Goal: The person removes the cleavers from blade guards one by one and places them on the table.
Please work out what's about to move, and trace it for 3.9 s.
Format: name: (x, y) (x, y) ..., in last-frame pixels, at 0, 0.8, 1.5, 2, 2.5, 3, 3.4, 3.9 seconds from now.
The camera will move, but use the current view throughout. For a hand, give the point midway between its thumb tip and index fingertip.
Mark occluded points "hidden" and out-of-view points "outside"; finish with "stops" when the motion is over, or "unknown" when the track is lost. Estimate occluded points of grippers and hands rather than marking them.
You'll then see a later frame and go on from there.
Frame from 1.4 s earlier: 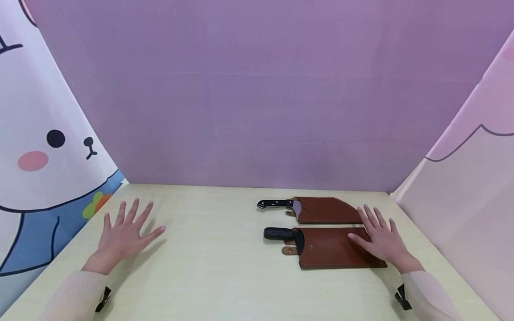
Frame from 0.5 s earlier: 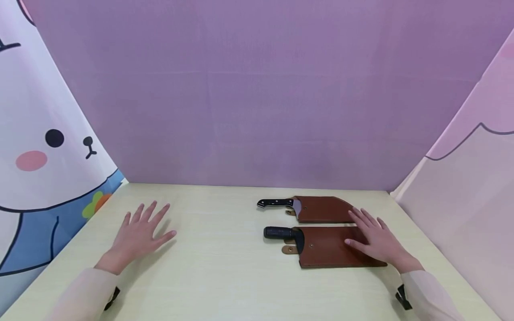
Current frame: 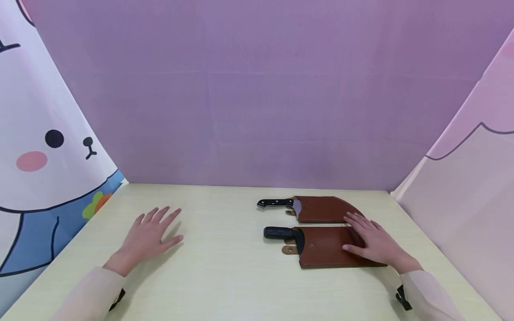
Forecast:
left hand: (178, 225) (195, 230) (212, 233) (224, 236) (239, 235) (254, 233) (264, 230) (276, 229)
right hand: (343, 232) (337, 240) (329, 244) (327, 246) (326, 247) unknown

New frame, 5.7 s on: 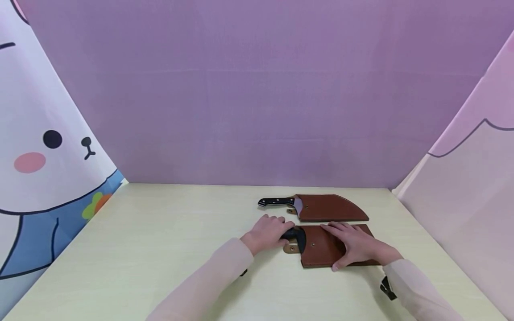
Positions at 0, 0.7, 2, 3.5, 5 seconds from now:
left hand: (289, 236) (289, 236) (287, 236) (283, 235) (277, 235)

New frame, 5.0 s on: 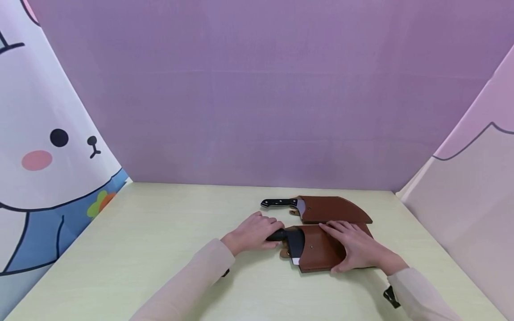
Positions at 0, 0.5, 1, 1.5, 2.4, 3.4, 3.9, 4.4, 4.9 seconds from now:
rectangular black cleaver: (292, 240) (292, 242) (291, 242) (290, 243) (287, 246) (286, 245) stops
rectangular brown leather blade guard: (333, 248) (335, 248) (336, 247) (339, 247) (343, 247) (347, 246) (349, 246) (351, 246) (354, 246)
left hand: (280, 237) (276, 236) (274, 236) (271, 237) (263, 237) (260, 236) (258, 237) (255, 237) (253, 237)

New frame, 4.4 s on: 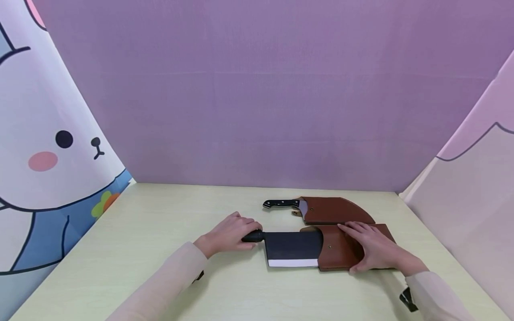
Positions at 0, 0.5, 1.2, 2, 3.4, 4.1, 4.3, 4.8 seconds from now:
rectangular black cleaver: (285, 246) (283, 246) (281, 246) (277, 244) (253, 243) (242, 244) stops
left hand: (257, 237) (254, 238) (251, 237) (246, 236) (221, 236) (209, 238) stops

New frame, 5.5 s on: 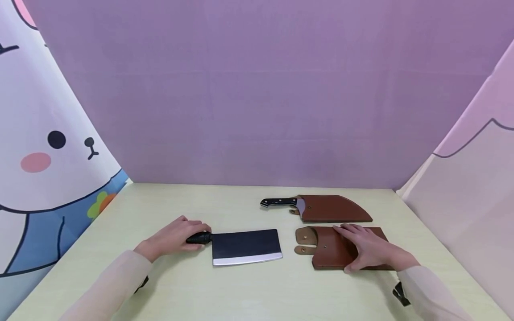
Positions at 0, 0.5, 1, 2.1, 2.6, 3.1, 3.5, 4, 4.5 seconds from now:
left hand: (205, 240) (205, 241) (205, 241) (219, 232) (237, 233) (249, 225) (256, 218) (265, 209) (268, 204)
right hand: (338, 248) (339, 248) (339, 248) (335, 239) (328, 230) (326, 222) (326, 216) (325, 211) (322, 211)

